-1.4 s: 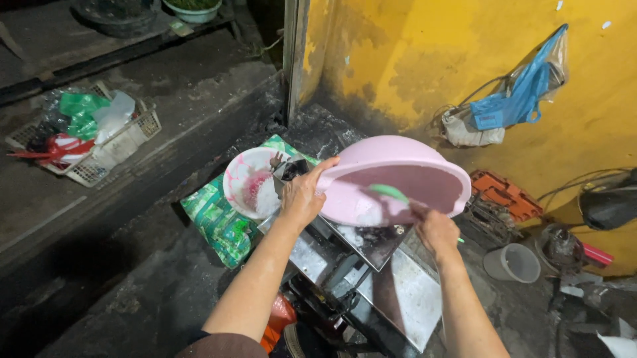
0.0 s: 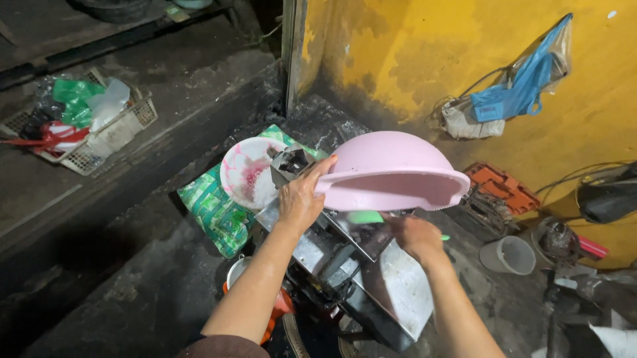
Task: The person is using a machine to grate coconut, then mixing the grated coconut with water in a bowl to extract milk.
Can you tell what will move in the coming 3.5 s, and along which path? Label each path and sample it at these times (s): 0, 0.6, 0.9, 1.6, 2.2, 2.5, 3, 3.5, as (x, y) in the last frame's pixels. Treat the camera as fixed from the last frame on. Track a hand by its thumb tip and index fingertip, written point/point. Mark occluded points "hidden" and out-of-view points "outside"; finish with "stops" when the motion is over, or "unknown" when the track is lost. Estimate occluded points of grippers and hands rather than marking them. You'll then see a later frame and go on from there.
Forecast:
pink plastic basin: (391, 173) (233, 159) (173, 254) outside outside outside outside outside
green plastic spoon: (389, 222) (412, 229) (382, 212) (386, 194) (406, 218) (407, 225) (379, 300) (378, 297)
left hand: (317, 193)/(334, 159) (233, 220)/(205, 220) (183, 314)/(168, 308) outside outside outside outside outside
right hand: (390, 231)/(391, 224) (414, 234)/(413, 234) (392, 220)/(381, 213) (399, 219)/(394, 214) (418, 234)/(401, 218) (407, 249)/(401, 230) (390, 308)/(376, 280) (389, 304)/(373, 280)

